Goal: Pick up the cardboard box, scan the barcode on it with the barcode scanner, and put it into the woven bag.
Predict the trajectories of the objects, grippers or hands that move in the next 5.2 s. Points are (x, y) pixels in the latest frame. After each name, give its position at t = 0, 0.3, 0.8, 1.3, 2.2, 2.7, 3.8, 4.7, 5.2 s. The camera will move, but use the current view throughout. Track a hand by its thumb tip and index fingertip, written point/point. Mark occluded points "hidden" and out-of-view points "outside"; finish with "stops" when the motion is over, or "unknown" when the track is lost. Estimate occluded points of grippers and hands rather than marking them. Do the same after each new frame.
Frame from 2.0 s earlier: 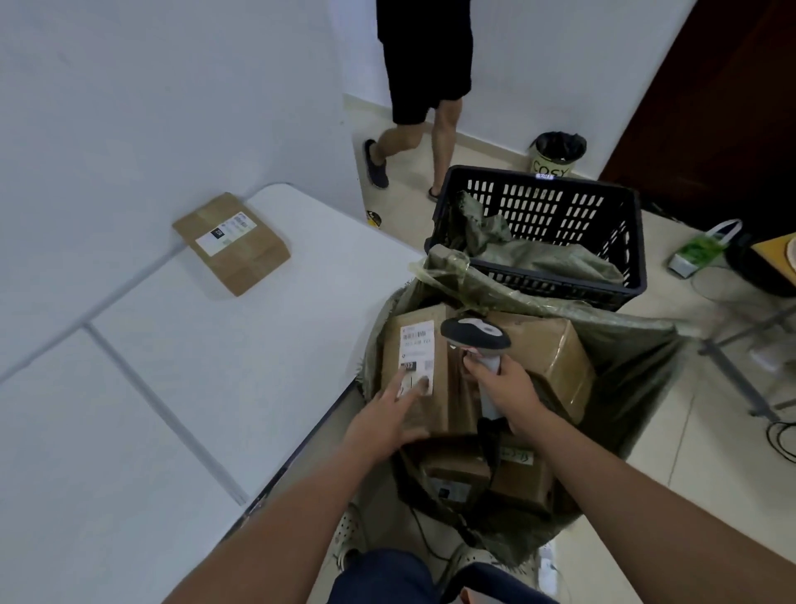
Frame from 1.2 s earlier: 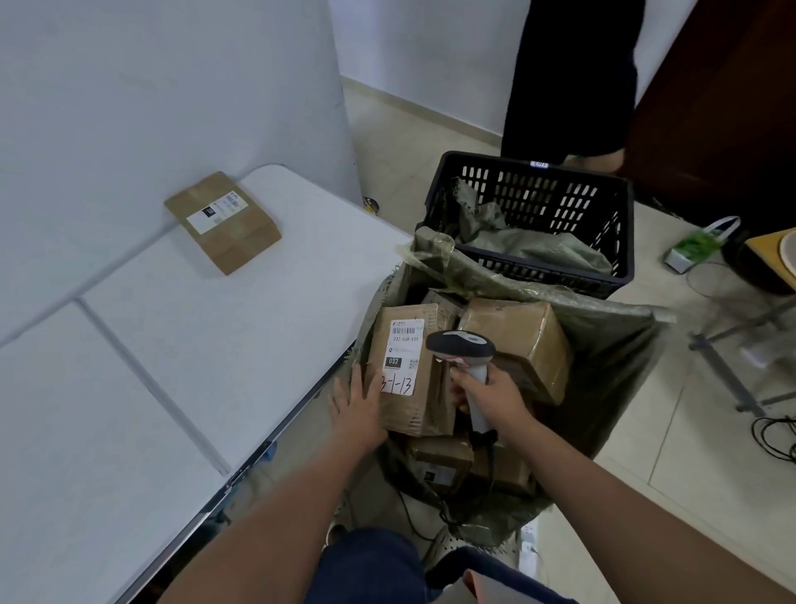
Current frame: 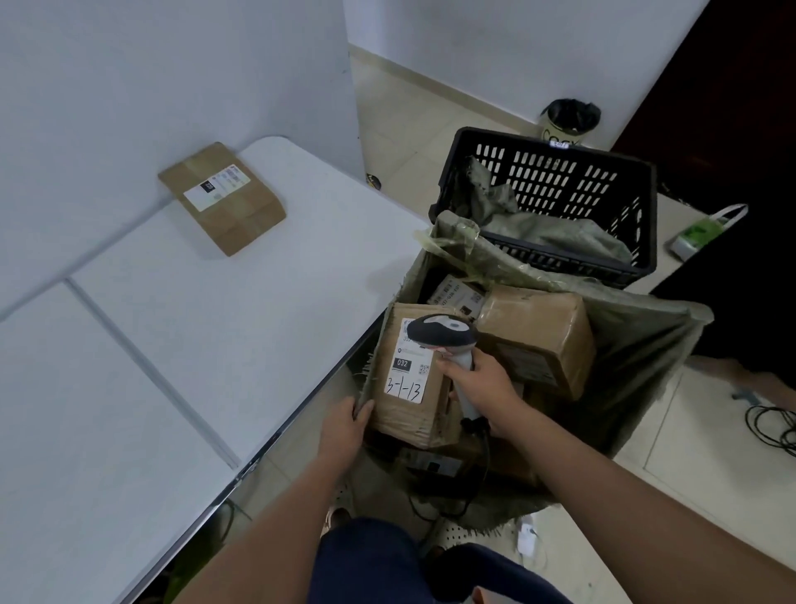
barcode scanner: (450, 345) (425, 357) (431, 367) (448, 371) (434, 316) (297, 200) (287, 220) (297, 260) (290, 256)
flat cardboard box labeled 220: (223, 198) (223, 198) (223, 198) (223, 198) (223, 198) (223, 198) (215, 274) (262, 320) (266, 319)
green woven bag: (522, 374) (523, 373) (528, 373) (521, 374) (519, 374) (516, 354) stops
left hand: (371, 401)/(361, 420) (367, 390)/(371, 409) (372, 394)/(374, 411) (396, 404)/(391, 404) (362, 382)/(363, 386) (224, 274)/(232, 265) (271, 308)/(272, 295) (226, 338)/(190, 314) (233, 347)/(183, 338)
right hand: (436, 354)/(440, 351) (417, 374)/(420, 367) (423, 387)/(428, 381) (437, 393)/(442, 386) (411, 313)/(418, 335) (273, 185)/(288, 215) (266, 216)/(281, 238) (275, 260)/(291, 281) (269, 256)/(283, 276)

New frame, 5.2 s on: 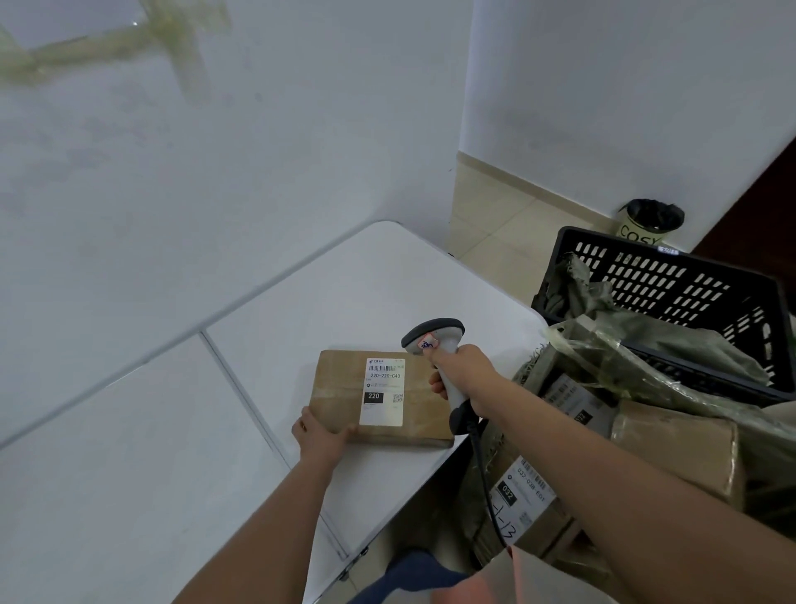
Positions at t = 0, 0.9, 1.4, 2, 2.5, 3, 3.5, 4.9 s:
barcode scanner: (443, 349) (446, 347) (474, 369) (479, 390) (573, 388) (688, 430) (736, 446) outside
flat cardboard box labeled 220: (382, 397) (382, 397) (382, 397) (392, 385) (458, 363) (538, 404) (581, 425) (668, 451)
green woven bag: (641, 461) (641, 461) (641, 461) (641, 461) (641, 461) (641, 461) (636, 509) (664, 551)
left hand: (354, 424)/(306, 407) (355, 425)/(308, 407) (344, 417)/(301, 416) (337, 401)/(318, 405) (391, 391)/(385, 393) (475, 442)/(461, 438) (469, 543)/(456, 540) (463, 502)/(474, 553)
right hand: (424, 347)/(432, 366) (429, 347)/(437, 362) (455, 360)/(458, 384) (463, 383)/(466, 399) (548, 364)/(541, 384) (644, 418)/(675, 427) (679, 446)/(728, 441) outside

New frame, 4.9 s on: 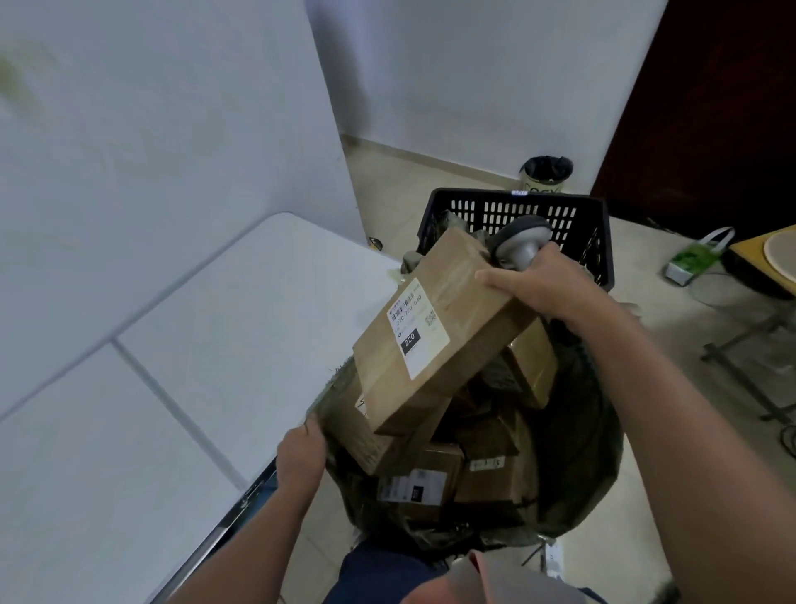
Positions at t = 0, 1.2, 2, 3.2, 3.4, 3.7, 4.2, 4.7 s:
barcode scanner: (522, 244) (524, 280) (483, 354) (420, 335) (383, 322) (331, 312) (302, 336) (311, 333)
flat cardboard box labeled 220: (435, 330) (504, 405) (502, 411) (501, 459) (501, 459) (501, 459) hidden hidden
green woven bag: (479, 417) (488, 405) (488, 410) (505, 402) (510, 400) (535, 392) stops
left hand: (309, 411)/(326, 450) (373, 458)/(378, 480) (388, 465)/(385, 466) (381, 444)/(384, 444) (368, 430)/(374, 435) (331, 398)/(339, 394) (251, 387)/(258, 381) (251, 375)/(258, 368)
right hand: (479, 271)/(531, 250) (516, 343)/(534, 273) (502, 382)/(494, 337) (429, 357)/(430, 342) (383, 340)/(395, 324) (339, 330)/(345, 319) (303, 340)/(319, 337) (308, 333)/(324, 325)

